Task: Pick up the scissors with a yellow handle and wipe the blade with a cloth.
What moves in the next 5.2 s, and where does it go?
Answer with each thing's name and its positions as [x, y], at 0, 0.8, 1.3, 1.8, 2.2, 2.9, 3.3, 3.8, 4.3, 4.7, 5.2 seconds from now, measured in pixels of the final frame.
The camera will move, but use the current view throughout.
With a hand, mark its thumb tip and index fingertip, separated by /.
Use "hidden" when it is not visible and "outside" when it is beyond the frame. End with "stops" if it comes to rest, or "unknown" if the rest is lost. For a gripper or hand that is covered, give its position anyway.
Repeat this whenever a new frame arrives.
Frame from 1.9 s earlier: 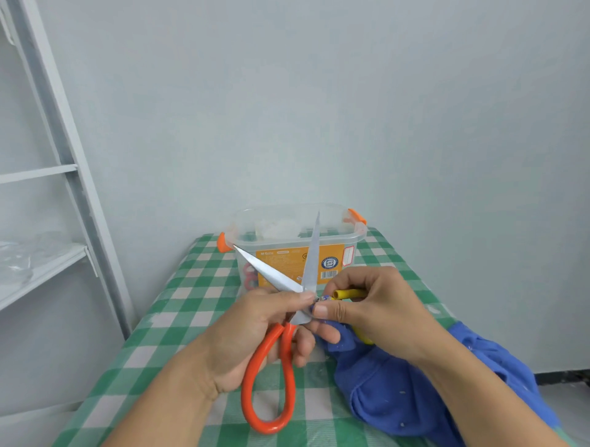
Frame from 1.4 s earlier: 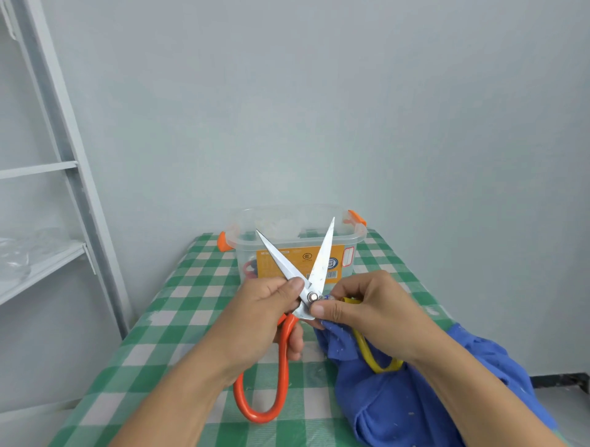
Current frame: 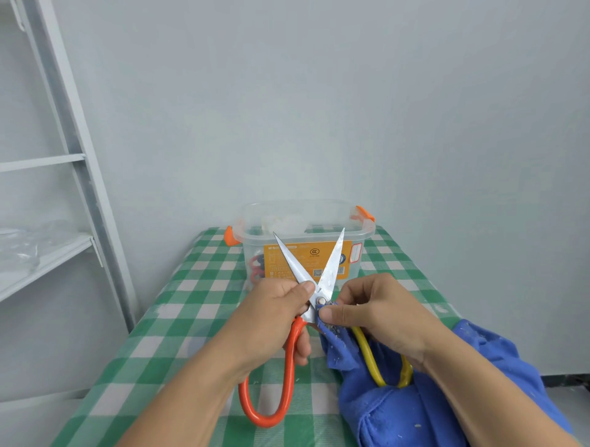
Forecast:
left hand: [311, 281]/[303, 312] [313, 284]/[304, 312] [314, 286]/[306, 314] [317, 285]/[311, 314] [313, 287]/[309, 319] [314, 286]/[306, 313] [315, 286]/[308, 315] stops
right hand: [316, 315]/[345, 323] [325, 309]/[346, 324] [322, 315]/[347, 324] [319, 319]/[351, 324] [330, 307]/[355, 326] [320, 287]/[358, 323] [326, 303]/[355, 328] [330, 304]/[351, 328] [327, 300]/[352, 324] [335, 305]/[349, 303] [336, 315]/[339, 304]

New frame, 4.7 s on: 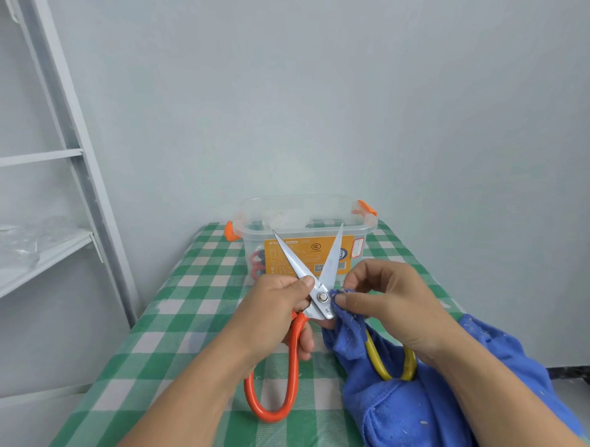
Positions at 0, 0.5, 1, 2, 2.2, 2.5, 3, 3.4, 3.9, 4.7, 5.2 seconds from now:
scissors with red and yellow handles: [323, 298] [323, 298] [323, 299] [311, 274] [316, 275] [324, 280] [325, 284] [327, 283] [331, 282] [329, 284] [326, 282]
blue cloth: [415, 392] [417, 393] [417, 393] [405, 384] [405, 386] [409, 391] [410, 389] [411, 387] [409, 391] [401, 395] [411, 391]
left hand: [314, 279]/[318, 310] [313, 279]/[313, 308] [316, 280]/[314, 309] [298, 259]/[301, 267] [306, 265]/[311, 274] [314, 272]/[317, 285] [316, 275]/[320, 291] [317, 274]/[323, 288] [320, 275]/[330, 287] [324, 271]/[333, 284] [316, 264]/[326, 288]
right hand: [338, 299]/[351, 296] [338, 309]/[341, 298] [326, 314]/[349, 315] [333, 279]/[324, 275] [330, 287]/[324, 283] [323, 288]/[336, 286] [331, 296]/[342, 293] [332, 297]/[342, 294] [335, 280]/[354, 293] [333, 279]/[358, 288] [328, 294]/[348, 292]

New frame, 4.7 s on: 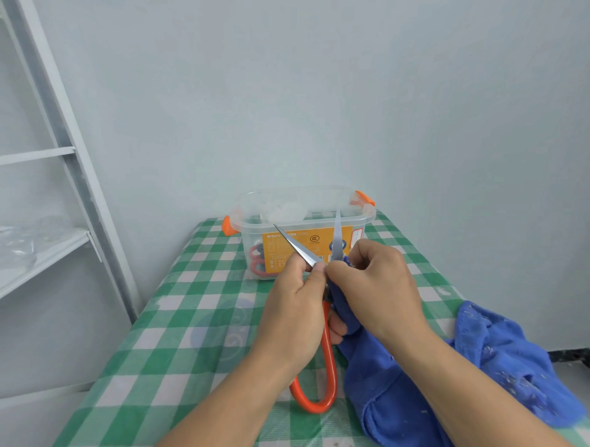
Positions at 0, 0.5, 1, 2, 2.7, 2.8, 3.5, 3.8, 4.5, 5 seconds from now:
scissors with red and yellow handles: [326, 274] [323, 272] [327, 271] [314, 267] [321, 272] [320, 276] [326, 280] [312, 266] [317, 259] [339, 267]
blue cloth: [401, 380] [410, 376] [419, 375] [416, 371] [413, 370] [413, 371] [419, 371] [416, 364] [403, 370] [409, 378]
left hand: [321, 261]/[331, 273] [313, 254]/[324, 278] [315, 254]/[324, 276] [286, 245]/[296, 262] [294, 250]/[303, 269] [299, 251]/[305, 271] [304, 253]/[309, 274] [285, 246]/[294, 263] [294, 258]/[310, 261] [316, 262]/[333, 263]
right hand: [331, 269]/[356, 277] [326, 284]/[346, 281] [327, 285]/[342, 280] [357, 248]/[366, 252] [343, 263]/[339, 262] [338, 266]/[330, 269] [344, 270]/[336, 273] [358, 252]/[364, 254] [312, 286]/[326, 288] [321, 296]/[317, 296]

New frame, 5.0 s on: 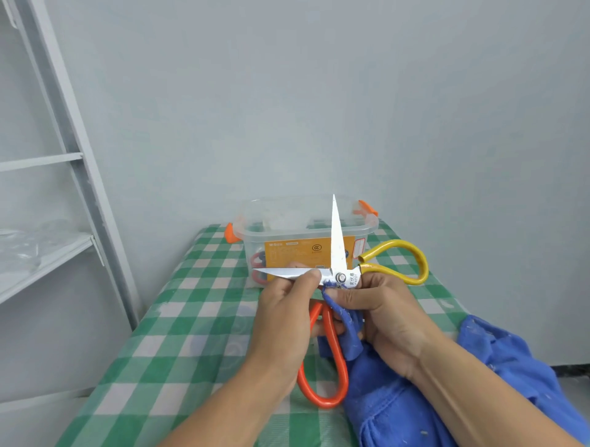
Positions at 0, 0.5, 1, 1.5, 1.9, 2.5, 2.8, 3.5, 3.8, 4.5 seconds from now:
scissors with red and yellow handles: [340, 277] [334, 269] [347, 274] [339, 269] [342, 270] [337, 261] [335, 269] [330, 268] [334, 273] [335, 272]
left hand: [318, 271]/[335, 274] [310, 258]/[325, 266] [320, 264]/[337, 259] [313, 259]/[334, 273] [318, 262]/[336, 263] [309, 257]/[324, 255] [309, 258]/[327, 260] [306, 254]/[322, 265] [313, 260]/[327, 272] [314, 257]/[327, 273]
right hand: [322, 306]/[318, 305] [332, 301]/[336, 298] [322, 305]/[322, 294] [339, 291]/[335, 286] [331, 292]/[330, 283] [342, 279]/[334, 281] [324, 289]/[326, 285] [328, 282]/[324, 289] [316, 288]/[330, 299] [315, 285]/[325, 300]

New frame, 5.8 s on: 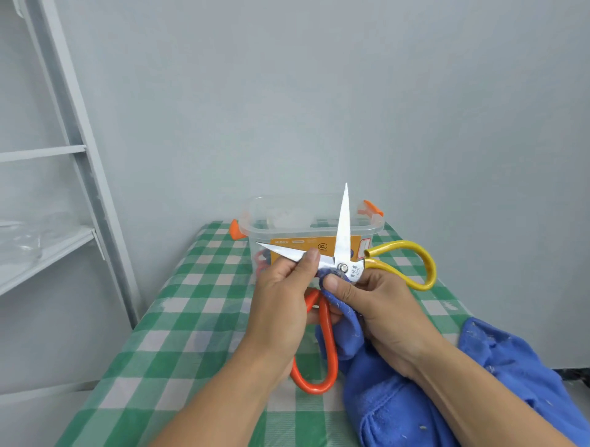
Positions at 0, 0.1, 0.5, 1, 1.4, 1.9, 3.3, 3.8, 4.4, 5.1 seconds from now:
scissors with red and yellow handles: [342, 268] [330, 265] [311, 267] [307, 276] [317, 291] [321, 297] [330, 298] [330, 299] [334, 302] [335, 303]
blue cloth: [410, 389] [412, 386] [405, 370] [423, 368] [421, 377] [413, 380] [412, 381] [420, 380] [426, 379] [431, 379]
left hand: [316, 251]/[333, 261] [303, 246]/[319, 258] [288, 245]/[302, 264] [288, 253]/[296, 273] [299, 268]/[305, 287] [305, 269]/[310, 292] [313, 272]/[317, 293] [313, 273]/[318, 292] [317, 276]/[320, 297] [319, 278]/[321, 298]
right hand: [316, 288]/[319, 292] [324, 291]/[327, 295] [393, 250]/[385, 260] [384, 268]/[385, 275] [339, 280]/[347, 283] [320, 273]/[364, 304] [331, 255]/[346, 292] [325, 280]/[350, 295] [331, 277]/[350, 290] [342, 265]/[349, 279]

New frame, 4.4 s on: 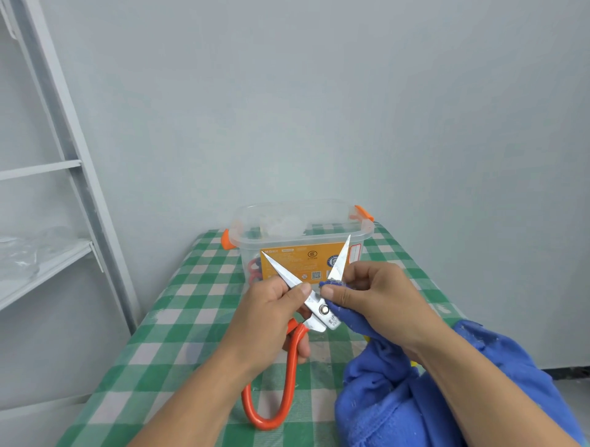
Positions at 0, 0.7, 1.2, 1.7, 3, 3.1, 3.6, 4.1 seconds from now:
right hand: [319, 285]/[339, 297] [331, 273]/[338, 287] [344, 242]/[344, 284] [336, 268]/[346, 275] [348, 237]/[342, 271] [346, 246]/[341, 270] [356, 225]/[347, 267] [363, 241]/[361, 259]

